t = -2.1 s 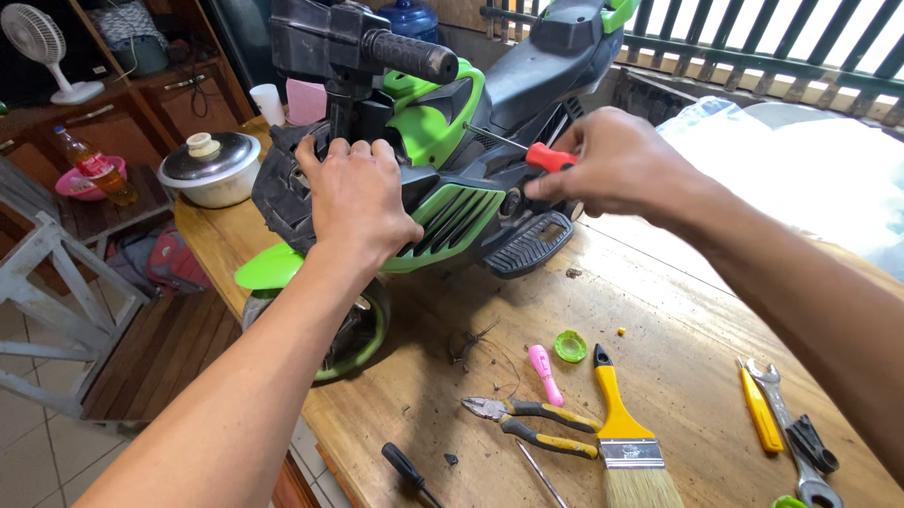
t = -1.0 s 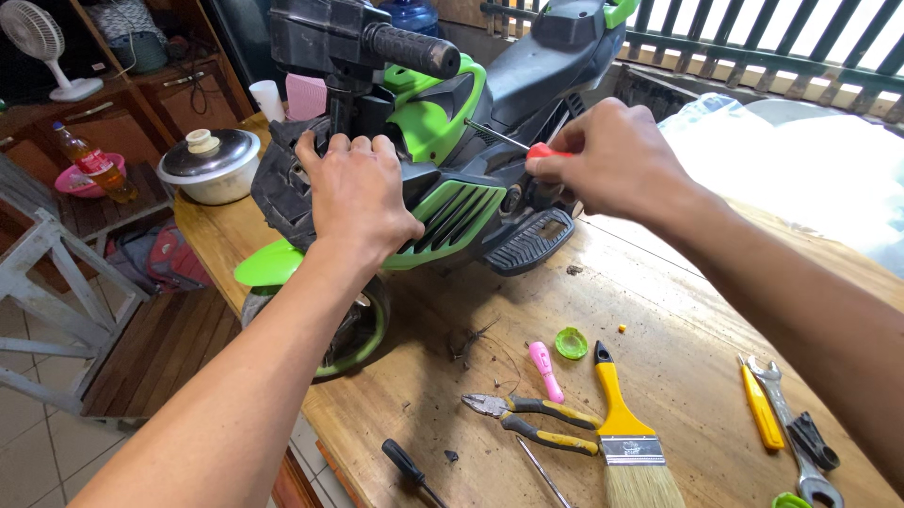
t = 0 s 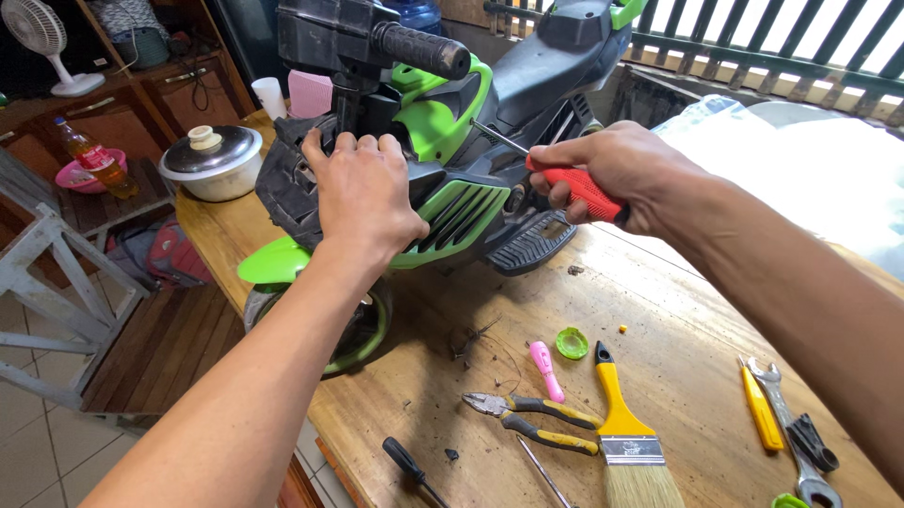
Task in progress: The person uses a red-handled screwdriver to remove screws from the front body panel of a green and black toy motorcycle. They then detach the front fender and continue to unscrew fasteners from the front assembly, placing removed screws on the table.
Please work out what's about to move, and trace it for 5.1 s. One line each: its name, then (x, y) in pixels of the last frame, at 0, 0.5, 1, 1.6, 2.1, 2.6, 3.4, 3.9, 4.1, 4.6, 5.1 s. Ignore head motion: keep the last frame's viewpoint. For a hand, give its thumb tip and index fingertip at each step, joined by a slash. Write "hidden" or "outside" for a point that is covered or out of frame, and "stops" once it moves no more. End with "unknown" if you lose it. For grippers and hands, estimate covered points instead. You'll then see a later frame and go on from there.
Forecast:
red-handled screwdriver: (548, 171) (545, 176) (543, 180) (544, 173) (544, 202) (542, 304) (534, 367) stops
left hand: (417, 232)/(386, 163) (418, 231)/(386, 162) (416, 230)/(387, 165) (419, 234)/(389, 167) (419, 233)/(389, 164) (425, 229)/(393, 159) (370, 199)/(382, 156) (384, 213)/(367, 145) (338, 209)/(316, 144) (327, 315)/(278, 232) (360, 306)/(287, 255)
right hand: (530, 144)/(526, 171) (522, 153)/(527, 182) (526, 151)/(525, 172) (534, 139)/(514, 166) (530, 171)/(508, 189) (541, 319)/(533, 300) (540, 305)/(536, 275) (402, 245)/(381, 158) (405, 234)/(389, 157) (418, 244)/(405, 162) (411, 223)/(421, 151)

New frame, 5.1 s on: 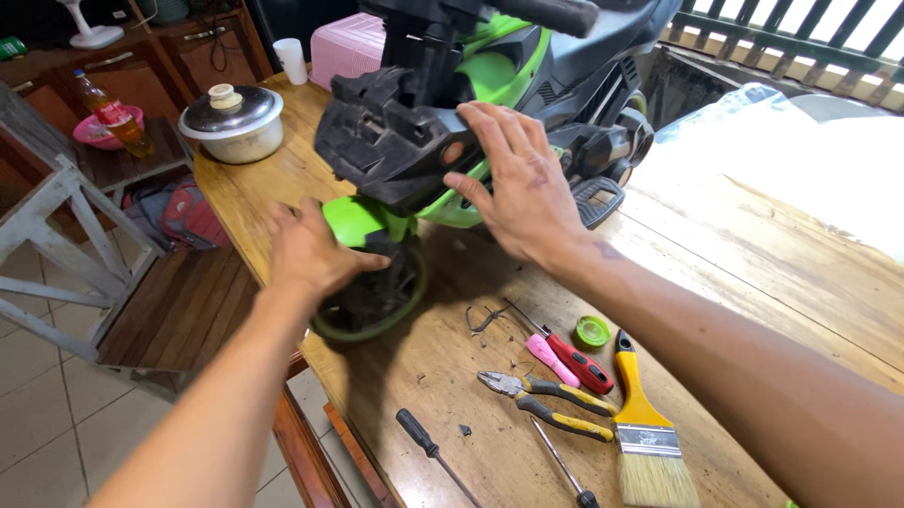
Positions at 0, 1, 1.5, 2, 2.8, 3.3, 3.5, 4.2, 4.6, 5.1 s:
green and black toy motorcycle: (483, 130) (486, 125) (480, 125) (481, 128) (472, 125) (478, 117) (477, 110) (467, 114) (456, 119) (455, 113)
small metal screw: hidden hidden hidden hidden hidden hidden hidden (415, 79) (364, 100) (362, 107)
left hand: (383, 265)/(313, 207) (386, 271)/(339, 189) (384, 272)/(341, 191) (385, 270)/(342, 191) (386, 270)/(342, 194) (387, 263)/(342, 189) (387, 263)/(341, 188) (391, 265)/(342, 187) (391, 265)/(342, 188) (380, 241)/(333, 186)
right hand: (448, 181)/(468, 104) (548, 203)/(557, 158) (529, 251)/(527, 236) (528, 271)/(527, 243) (548, 289)/(534, 282) (547, 236)/(551, 238) (540, 187)/(536, 186) (423, 79)/(428, 65) (374, 97)/(375, 79) (375, 119)/(371, 95)

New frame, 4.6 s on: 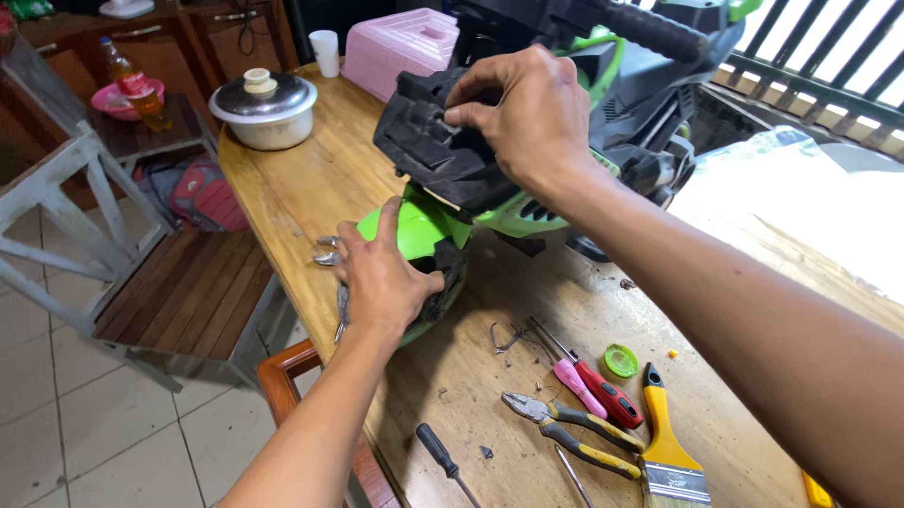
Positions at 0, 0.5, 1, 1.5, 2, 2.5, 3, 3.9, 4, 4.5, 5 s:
green and black toy motorcycle: (523, 141) (523, 135) (536, 133) (532, 144) (551, 156) (553, 159) (557, 166) (562, 153) stops
black and yellow screwdriver: (588, 502) (588, 502) (588, 502) (588, 502) (588, 502) (588, 502) (588, 502) outside outside (618, 392) (632, 270)
small metal screw: (444, 116) (438, 122) (440, 121) (448, 133) (452, 138) (456, 139) (460, 141) stops
left hand: (438, 283)/(397, 198) (430, 257)/(388, 196) (441, 122)/(440, 110) (442, 133)/(440, 126) (441, 138)/(443, 130) (448, 137)/(448, 129) (451, 144)/(452, 136) stops
right hand: (454, 114)/(459, 96) (449, 135)/(449, 111) (449, 129)/(456, 108) (491, 124)/(495, 102) (563, 311)/(568, 283) (578, 342)/(590, 312) (593, 410)/(610, 369) outside/(627, 503) outside (622, 391)/(617, 393) (623, 283)/(608, 253)

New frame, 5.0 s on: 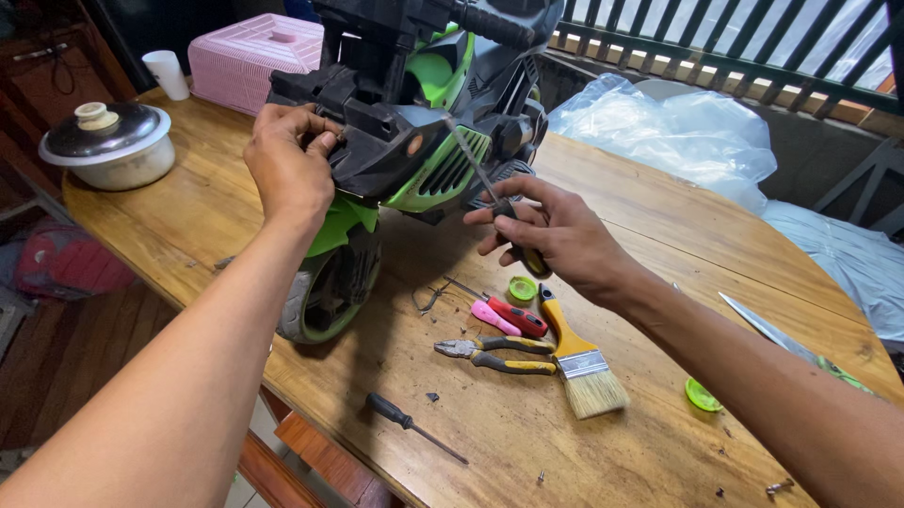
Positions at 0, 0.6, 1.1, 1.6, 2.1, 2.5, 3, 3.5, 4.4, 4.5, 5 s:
red-handled screwdriver: (497, 305) (497, 305) (497, 305) (497, 305) (497, 299) (521, 281) (479, 184) (450, 169) (432, 168) (432, 166) (432, 159)
black and yellow screwdriver: (501, 207) (509, 232) (514, 346) (500, 340) stops
left hand: (331, 136)/(331, 128) (331, 135)/(331, 127) (328, 132)/(329, 128) (332, 135)/(332, 126) (333, 137)/(333, 131) (333, 136)/(331, 130) (332, 133)/(331, 129) (334, 133)/(333, 126) (329, 121)/(330, 120) (330, 120)/(331, 120) (331, 115)/(328, 106)
right hand: (498, 220)/(484, 200) (501, 247)/(496, 229) (520, 358)/(507, 338) (524, 328)/(512, 300) (516, 328)/(510, 302) (533, 298)/(542, 296) (488, 213)/(491, 184) (457, 192)/(461, 164) (443, 196)/(445, 160) stops

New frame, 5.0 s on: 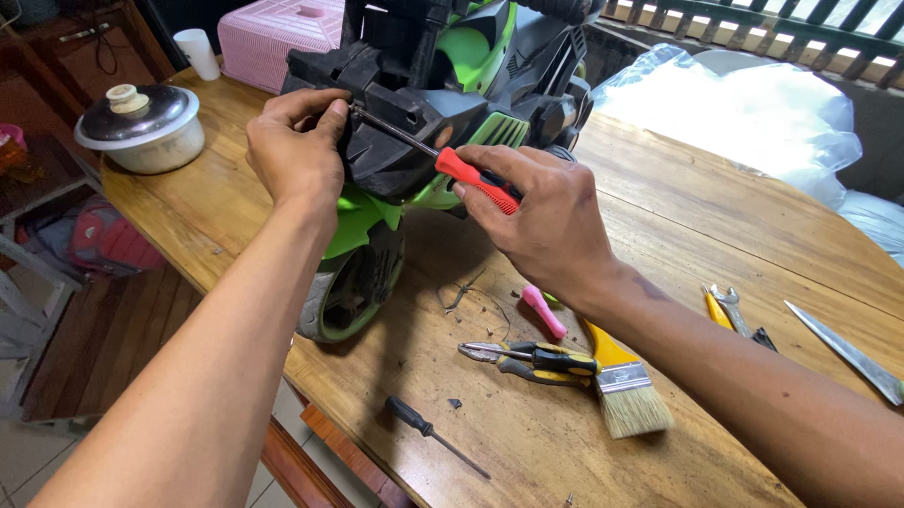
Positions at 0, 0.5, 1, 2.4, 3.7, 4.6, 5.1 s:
red-handled screwdriver: (448, 161) (439, 159) (432, 157) (429, 137) (442, 148) (443, 146) (454, 151)
left hand: (343, 103)/(340, 93) (346, 104)/(335, 92) (343, 105)/(326, 93) (339, 129)/(340, 100) (343, 130)/(346, 103) (342, 136)/(349, 102) (349, 135)/(351, 101)
right hand: (461, 191)/(464, 149) (451, 186)/(463, 144) (445, 178)/(450, 137) (439, 151)/(449, 113) (453, 160)/(454, 130) (461, 168)/(462, 135) (469, 170)/(474, 136)

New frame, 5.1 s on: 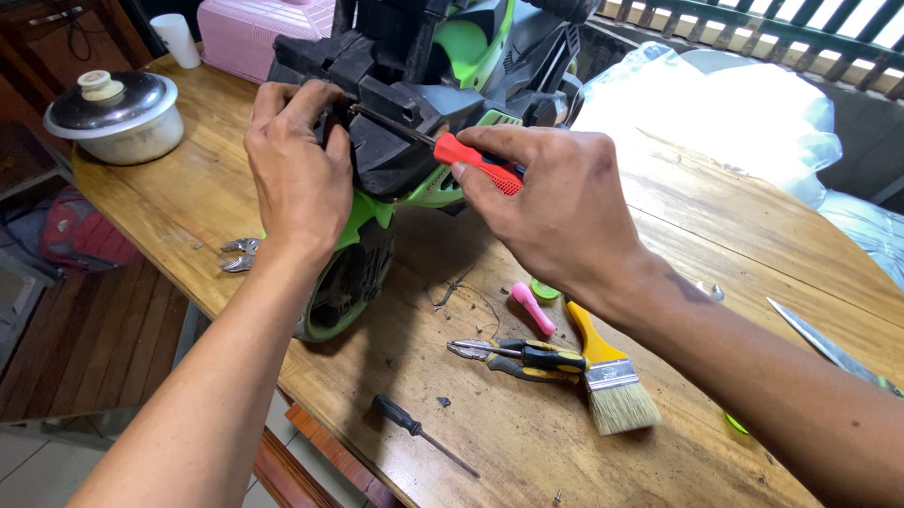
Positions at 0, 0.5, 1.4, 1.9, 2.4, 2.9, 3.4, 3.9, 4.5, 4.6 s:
red-handled screwdriver: (446, 147) (446, 149) (446, 148) (442, 145) (432, 152) (431, 150) stops
left hand: (337, 129)/(339, 93) (337, 128)/(340, 96) (335, 128)/(341, 96) (335, 130)/(340, 95) (334, 125)/(337, 97) (336, 121)/(312, 92) (325, 114)/(311, 98) (322, 112)/(310, 94) (317, 107)/(310, 100) (316, 109)/(310, 101)
right hand: (462, 167)/(467, 132) (463, 175)/(470, 135) (462, 180)/(464, 136) (452, 171)/(448, 130) (445, 167)/(448, 139) (446, 179)/(444, 140) (438, 179)/(457, 182) (456, 172)/(484, 177) (414, 188)/(466, 147) (447, 165)/(478, 181)

